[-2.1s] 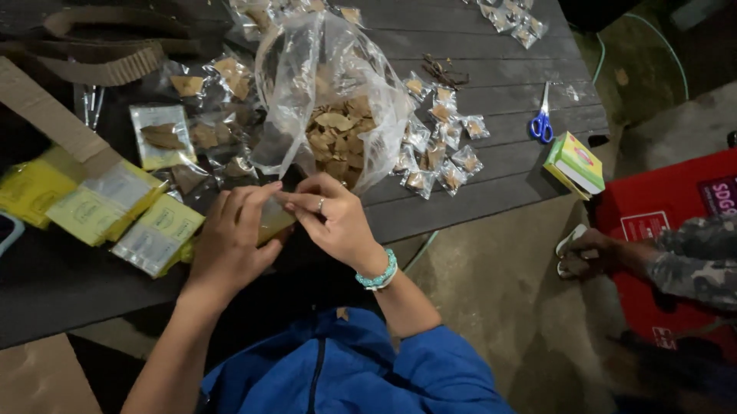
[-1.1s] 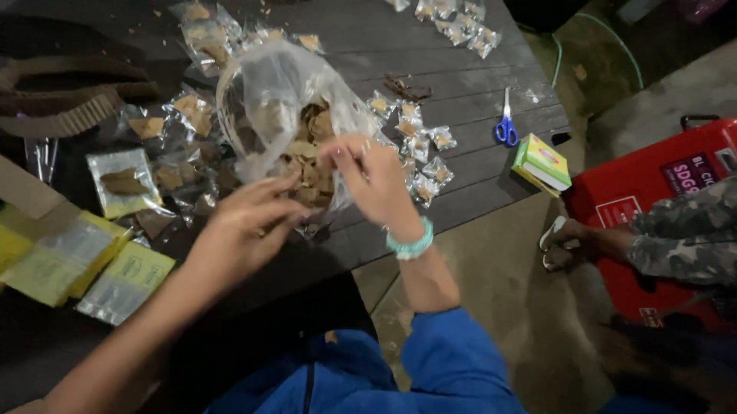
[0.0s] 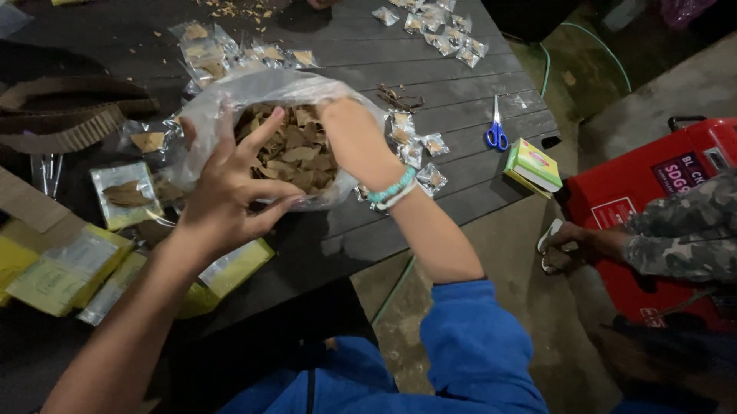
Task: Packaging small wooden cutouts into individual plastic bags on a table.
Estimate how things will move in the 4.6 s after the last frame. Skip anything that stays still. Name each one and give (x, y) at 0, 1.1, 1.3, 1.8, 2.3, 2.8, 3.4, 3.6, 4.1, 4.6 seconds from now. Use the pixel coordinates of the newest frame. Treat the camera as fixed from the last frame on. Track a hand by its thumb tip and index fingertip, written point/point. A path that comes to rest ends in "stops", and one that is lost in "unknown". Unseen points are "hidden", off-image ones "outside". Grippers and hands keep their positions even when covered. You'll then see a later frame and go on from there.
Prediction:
small clear plastic pouch: (302, 205) (280, 202) (282, 199) (278, 201) (280, 198) (279, 196) (283, 202) stops
left hand: (299, 198)/(303, 194) (280, 198)/(279, 193) (280, 197)/(274, 194) (270, 191)/(276, 192) (274, 190)/(276, 187) (277, 194)/(277, 189) (280, 197)/(285, 194) (283, 199)/(288, 196) (286, 201)/(286, 199) (280, 201)/(280, 197)
right hand: (341, 124)/(326, 122) (315, 110)/(291, 102) (272, 115)/(268, 121) (248, 123)/(248, 121) (261, 123)/(250, 108) (282, 111)/(266, 82) (285, 103)/(291, 98) (294, 126)/(298, 133) (298, 110)/(277, 108) (265, 126)/(251, 102)

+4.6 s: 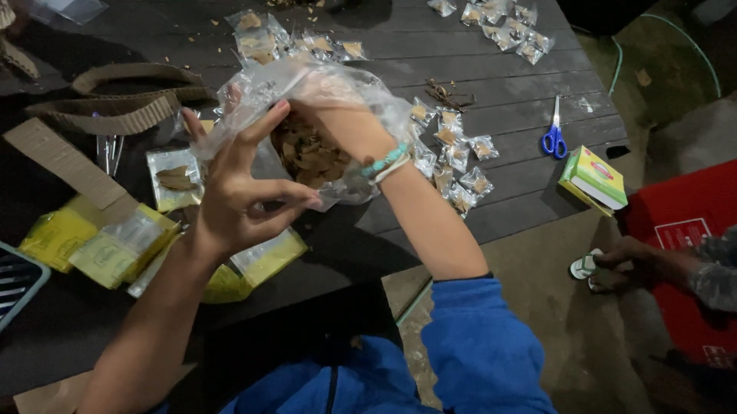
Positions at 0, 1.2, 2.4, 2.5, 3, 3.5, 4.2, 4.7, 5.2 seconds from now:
large clear plastic bag of brown leaf pieces: (313, 133) (324, 137) (334, 140) (332, 140) (330, 138) (321, 132) (326, 136) (329, 136) (315, 136)
small clear plastic pouch: (320, 201) (296, 171) (241, 167) (231, 168) (223, 179) (218, 191) (223, 155) (273, 180) (278, 179)
small bunch of brown leaf-shaped pieces: hidden hidden hidden hidden hidden hidden (351, 116) (356, 115) (302, 151)
left hand: (316, 200)/(316, 196) (312, 173)/(305, 172) (232, 158)/(232, 156) (210, 161)/(215, 155) (206, 169)/(212, 171) (202, 180)/(208, 181) (211, 144)/(165, 145) (273, 188)/(286, 189) (307, 182)/(299, 154)
right hand: (308, 118)/(296, 93) (313, 144)/(305, 133) (298, 163)/(281, 133) (295, 175)/(277, 116) (293, 131)/(287, 138) (305, 78)/(300, 78) (331, 112)/(330, 113) (338, 112)/(344, 104) (315, 152)/(313, 148)

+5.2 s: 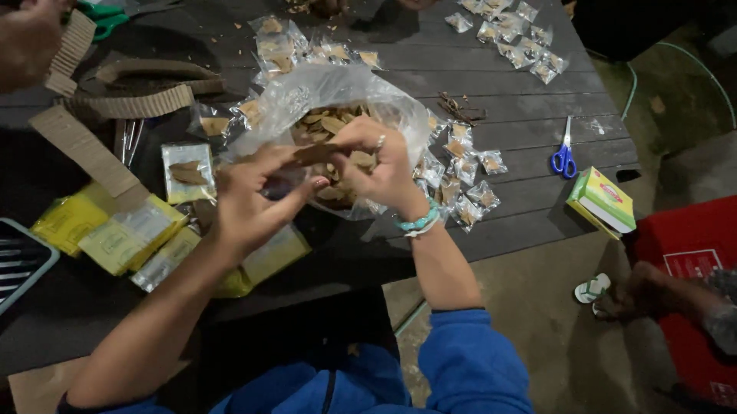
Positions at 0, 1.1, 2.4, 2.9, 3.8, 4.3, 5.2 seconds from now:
small clear plastic pouch: (288, 178) (267, 178) (269, 179) (269, 176) (278, 154) (243, 165) (274, 173)
small bunch of brown leaf-shaped pieces: (313, 153) (290, 159) (290, 162) (285, 157) (299, 149) (272, 143) (289, 158)
left hand: (317, 183)/(311, 156) (299, 165)/(299, 169) (298, 172)/(300, 160) (295, 160)/(293, 165) (277, 150)/(295, 159) (271, 145)/(271, 145) (293, 156)/(298, 161)
right hand: (327, 154)/(325, 151) (386, 128)/(420, 145) (394, 134)/(414, 153) (304, 167)/(303, 159) (313, 152)/(311, 138) (329, 168)/(324, 153) (305, 160)/(318, 138)

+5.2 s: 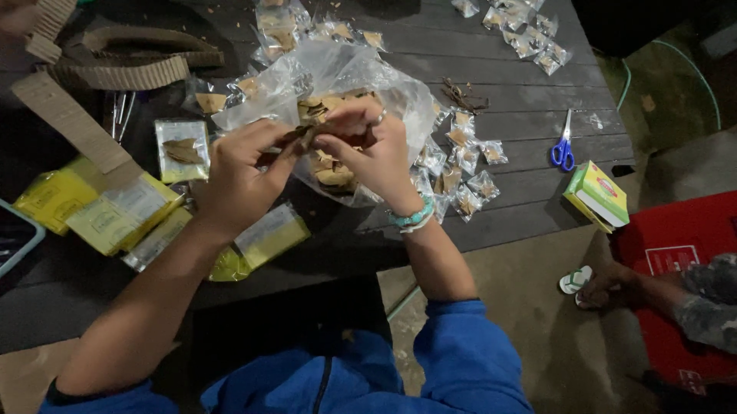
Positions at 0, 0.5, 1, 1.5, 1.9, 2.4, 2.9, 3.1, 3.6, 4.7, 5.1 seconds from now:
small clear plastic pouch: (282, 149) (290, 153) (273, 147) (275, 142) (286, 145) (291, 157) (298, 137) (300, 152) (304, 150) (308, 164) (312, 164)
small bunch of brown leaf-shaped pieces: (297, 135) (310, 136) (296, 133) (299, 136) (305, 146) (313, 158) (349, 137) (354, 136) (354, 140) (352, 152) (348, 152)
left hand: (302, 133)/(307, 138) (313, 148)/(323, 141) (292, 128)/(297, 129) (293, 123)/(305, 147) (296, 130)/(300, 155) (307, 154)/(302, 158) (303, 146)/(301, 123) (311, 156)/(299, 127) (303, 146)/(320, 144) (313, 162)/(311, 163) (310, 163)/(311, 163)
right hand: (313, 138)/(328, 115) (314, 138)/(325, 118) (310, 144)/(310, 129) (316, 148)/(319, 126) (310, 169)/(309, 121) (319, 168)/(303, 133) (339, 137)/(346, 132) (336, 134)/(349, 125) (334, 135)/(348, 131) (334, 156)/(346, 150) (332, 154)/(344, 151)

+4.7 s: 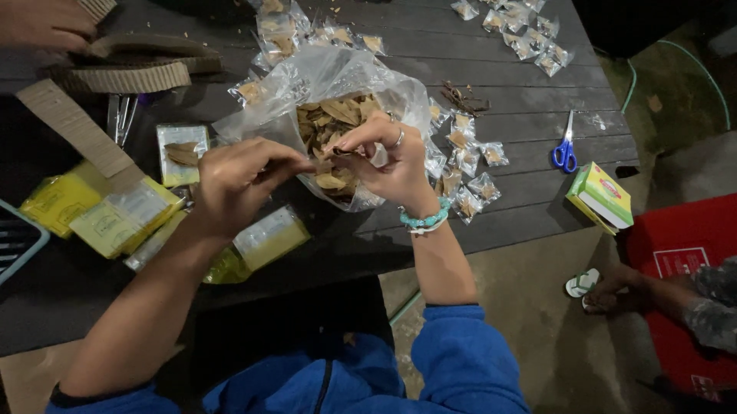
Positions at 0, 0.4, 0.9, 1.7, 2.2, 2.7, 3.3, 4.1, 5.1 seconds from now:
small clear plastic pouch: (304, 164) (308, 165) (309, 161) (295, 154) (294, 152) (290, 149) (293, 148) (282, 149) (288, 130)
small bunch of brown leaf-shaped pieces: (348, 153) (343, 152) (334, 152) (319, 149) (310, 152) (300, 150) (293, 151) (279, 155) (272, 141)
left hand: (310, 163)/(307, 164) (307, 164)/(307, 164) (301, 160)/(304, 157) (298, 149)/(295, 145) (301, 149)/(299, 144) (302, 149)/(294, 143) (298, 142)/(301, 120) (278, 140)/(301, 108) (287, 138)/(289, 116)
right hand: (330, 156)/(341, 150) (327, 155)/(340, 151) (320, 151)/(330, 151) (324, 151)/(322, 142) (318, 154)/(315, 147) (313, 148)/(312, 145) (309, 156)/(316, 152) (303, 179)/(295, 159) (297, 135)/(303, 110)

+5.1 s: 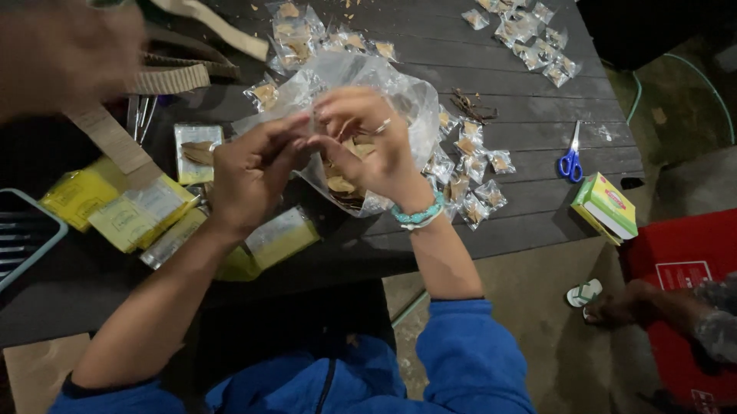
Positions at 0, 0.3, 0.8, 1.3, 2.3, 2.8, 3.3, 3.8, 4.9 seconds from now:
small clear plastic pouch: (306, 132) (297, 137) (298, 139) (307, 157) (302, 144) (306, 152) (304, 152) (304, 149) (293, 150)
small bunch of brown leaf-shaped pieces: (290, 143) (292, 151) (276, 147) (283, 165) (277, 146) (280, 157) hidden hidden hidden
left hand: (304, 140)/(308, 119) (285, 125)/(302, 127) (285, 139)/(297, 134) (292, 154)/(304, 157) (294, 128)/(300, 120) (304, 144)/(307, 144) (300, 149)/(300, 152) (299, 144)/(293, 145) (291, 149)/(284, 146)
right hand: (315, 138)/(322, 113) (304, 135)/(305, 123) (320, 147)/(317, 133) (326, 155)/(320, 151) (320, 135)/(317, 130) (313, 143)/(313, 140) (311, 143)/(309, 143) (318, 139)/(316, 141) (306, 141)/(300, 141)

